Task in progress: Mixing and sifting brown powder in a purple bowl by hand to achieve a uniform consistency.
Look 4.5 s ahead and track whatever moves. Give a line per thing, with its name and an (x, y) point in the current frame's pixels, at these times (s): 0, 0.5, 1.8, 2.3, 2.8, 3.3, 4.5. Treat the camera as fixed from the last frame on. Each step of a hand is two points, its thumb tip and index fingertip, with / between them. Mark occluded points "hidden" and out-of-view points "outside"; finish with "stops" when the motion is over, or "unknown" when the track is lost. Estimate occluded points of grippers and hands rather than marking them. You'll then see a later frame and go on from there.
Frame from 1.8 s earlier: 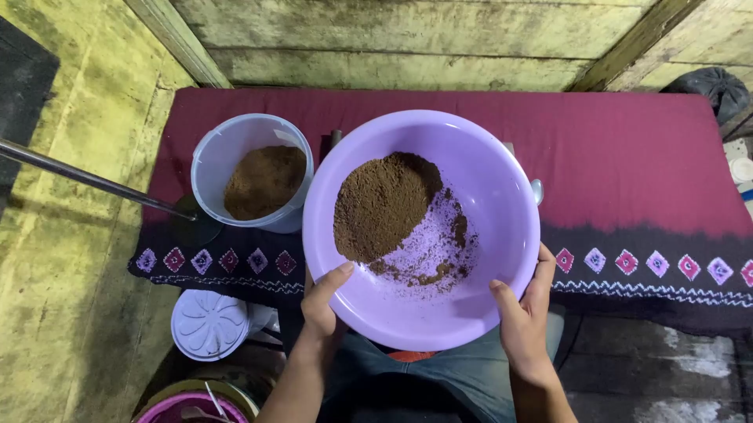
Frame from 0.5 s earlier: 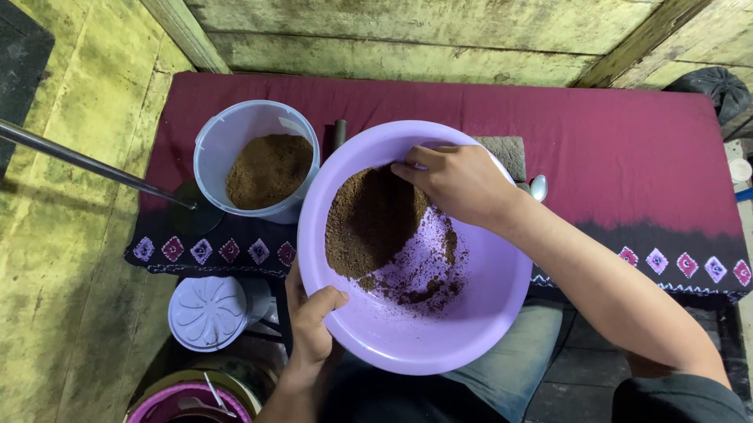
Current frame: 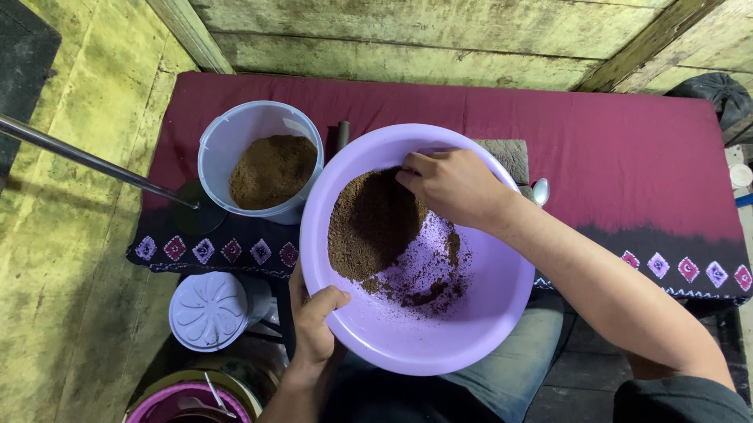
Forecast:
purple plastic bowl: (418, 249) (415, 252) (410, 220) (434, 185) (444, 178) stops
left hand: (343, 294)/(337, 271) (342, 299)/(337, 276) (339, 250)/(324, 215) (365, 164)/(349, 133) (366, 149)/(332, 110) (422, 119)/(448, 123) (432, 113)/(438, 112)
right hand: (418, 181)/(402, 177) (411, 193)/(415, 182) (484, 217)/(485, 183) (504, 223)/(516, 173) (518, 220)/(529, 174) (525, 219)/(527, 180) (524, 219)/(528, 178)

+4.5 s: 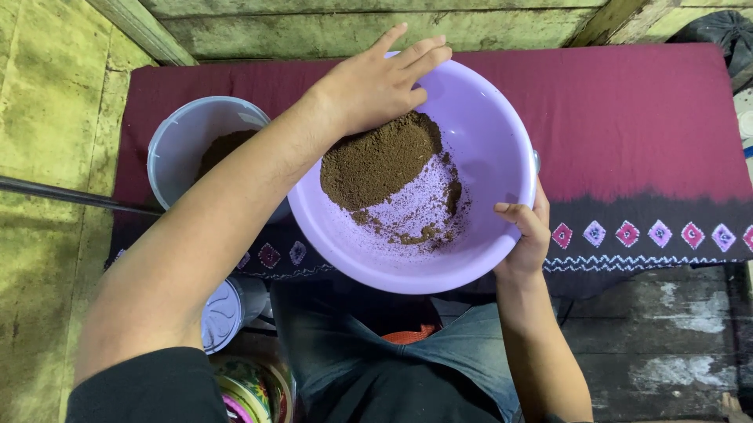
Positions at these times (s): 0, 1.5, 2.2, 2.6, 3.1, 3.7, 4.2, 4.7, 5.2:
purple plastic bowl: (412, 174) (411, 172) (410, 172) (411, 171) (412, 172) (411, 172) (409, 173) (450, 175) (571, 195)
left hand: (396, 93)/(403, 92) (345, 139)/(353, 144) (392, 103)/(388, 106) (375, 98)/(383, 109) (390, 106)/(394, 120) (386, 106)/(387, 125) (370, 87)/(385, 90) (334, 66)/(337, 68) (396, 160)/(403, 157)
right hand: (500, 209)/(504, 160) (499, 207)/(505, 154) (499, 204)/(504, 155) (501, 206)/(508, 154) (500, 207)/(505, 155) (498, 207)/(506, 154) (497, 208)/(505, 155) (540, 221)/(549, 166) (663, 276)/(658, 274)

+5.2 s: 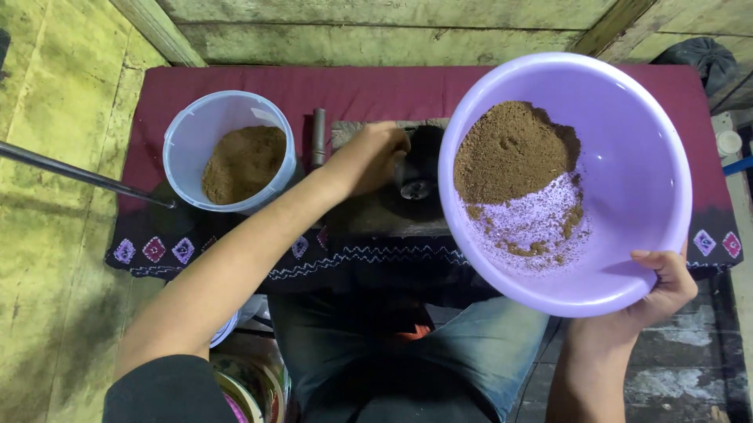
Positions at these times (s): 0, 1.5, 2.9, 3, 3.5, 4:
purple plastic bowl: (565, 184) (422, 166) (421, 165) (419, 193) (430, 144) (421, 141)
left hand: (402, 154)/(408, 152) (357, 251)/(350, 209) (341, 239)/(339, 223) (321, 236)/(323, 218) (402, 231)/(376, 178) (379, 222)/(364, 190)
right hand: (648, 257)/(644, 255) (504, 236)/(509, 184) (515, 230)/(507, 197) (548, 223)/(542, 163) (467, 235)/(473, 203) (452, 247)/(467, 205)

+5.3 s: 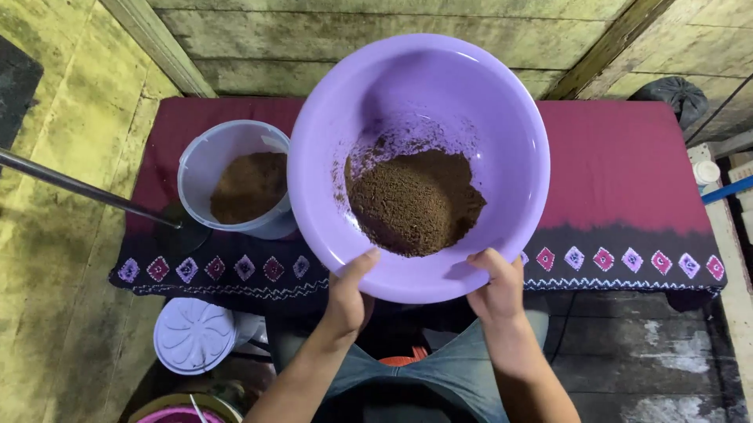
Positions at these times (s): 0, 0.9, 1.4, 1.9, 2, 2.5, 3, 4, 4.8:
purple plastic bowl: (419, 168) (389, 190) (403, 199) (401, 199) (401, 200) (397, 199) (401, 208) (270, 177) (324, 174)
left hand: (383, 256)/(372, 218) (360, 285)/(357, 255) (366, 290)/(361, 277) (373, 290)/(362, 263) (376, 293)/(373, 273) (375, 297)/(362, 268) (374, 294)/(361, 268) (298, 270)/(291, 275) (340, 275)/(325, 255)
right hand: (470, 255)/(478, 228) (404, 247)/(403, 242) (376, 236)/(377, 236) (370, 270)/(379, 267) (368, 277)/(383, 276) (365, 272)/(383, 273) (372, 285)/(382, 283) (433, 193)/(429, 191) (394, 222)/(395, 214)

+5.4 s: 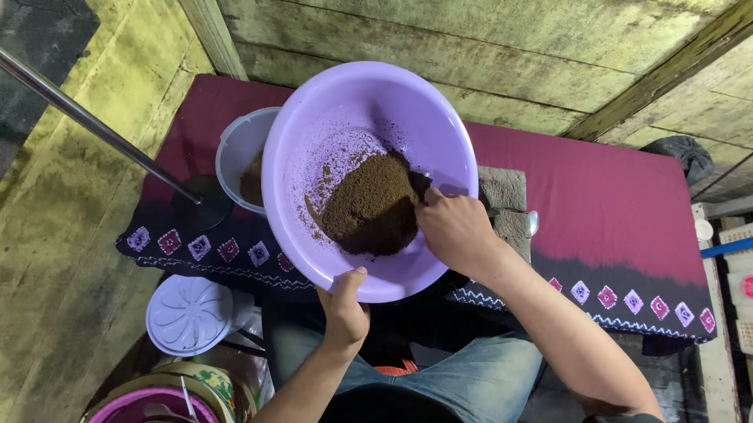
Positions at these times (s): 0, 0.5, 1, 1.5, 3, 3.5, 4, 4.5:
purple plastic bowl: (369, 182) (350, 172) (333, 170) (429, 252) (446, 193) (479, 215) (449, 226) (422, 256)
left hand: (362, 276)/(362, 281) (351, 277)/(346, 263) (322, 258)/(316, 241) (342, 208)/(365, 221) (390, 303)/(385, 294) (406, 301)/(382, 308) (403, 323)/(398, 312) (372, 362)/(358, 374)
right hand: (441, 218)/(433, 223) (459, 178)/(467, 173) (480, 185)/(474, 189) (514, 206)/(496, 180) (465, 287)/(478, 251) (499, 317)/(491, 289) (506, 310)/(520, 295) (454, 304)/(444, 308)

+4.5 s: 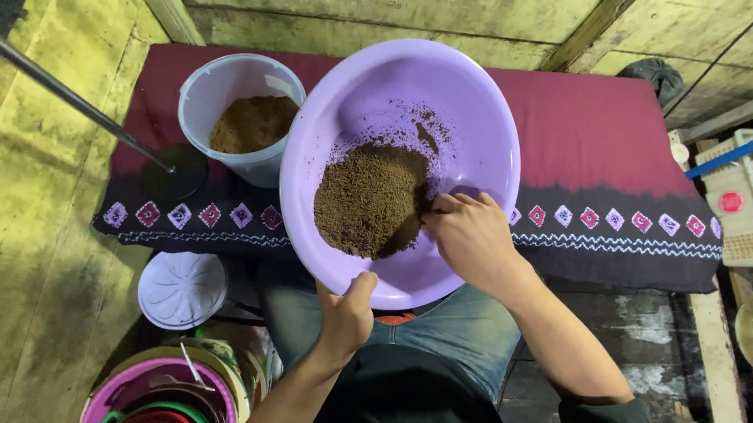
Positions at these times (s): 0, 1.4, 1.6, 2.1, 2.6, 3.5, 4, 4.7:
purple plastic bowl: (400, 174) (369, 190) (372, 194) (363, 194) (275, 177) (376, 191) (381, 194) (311, 175)
left hand: (363, 284)/(349, 295) (349, 295)/(354, 307) (353, 293)/(347, 296) (350, 299)/(357, 306) (294, 276)/(292, 281) (353, 292)/(336, 308) (357, 295)/(337, 307) (309, 274)/(300, 293)
right hand: (438, 223)/(430, 231) (389, 253)/(407, 248) (410, 253)/(412, 260) (429, 250)/(410, 246) (440, 132)/(438, 117) (392, 178)/(354, 179) (391, 182)/(365, 187) (427, 100)/(429, 96)

